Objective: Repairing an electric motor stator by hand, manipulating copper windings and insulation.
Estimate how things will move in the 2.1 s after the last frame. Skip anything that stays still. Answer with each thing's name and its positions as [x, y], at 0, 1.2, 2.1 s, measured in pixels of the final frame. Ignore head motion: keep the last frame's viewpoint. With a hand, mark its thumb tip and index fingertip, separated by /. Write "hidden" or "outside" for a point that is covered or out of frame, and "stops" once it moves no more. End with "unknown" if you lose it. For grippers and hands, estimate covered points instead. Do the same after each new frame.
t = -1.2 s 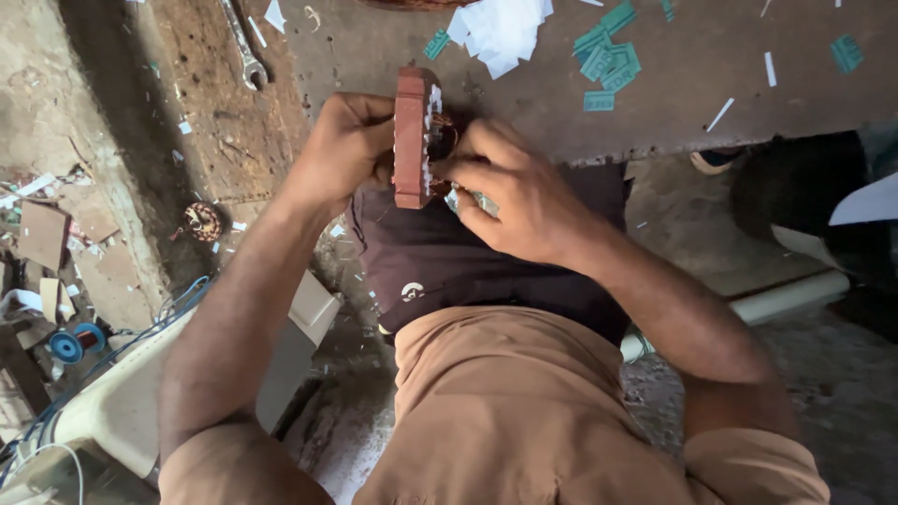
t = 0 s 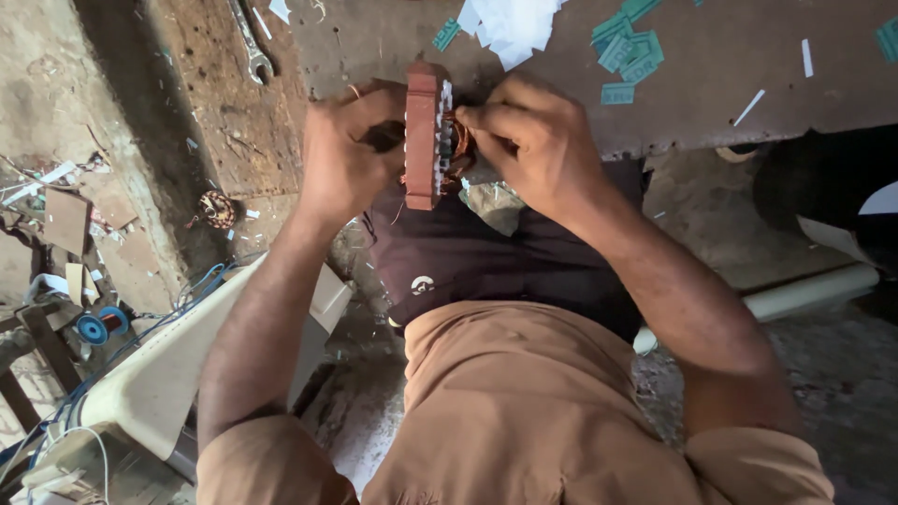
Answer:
left hand: [420, 135]/[412, 111] [401, 112]/[406, 106] [421, 115]/[440, 71]
right hand: [467, 125]/[470, 118] [443, 142]/[456, 100] [464, 123]/[464, 119]

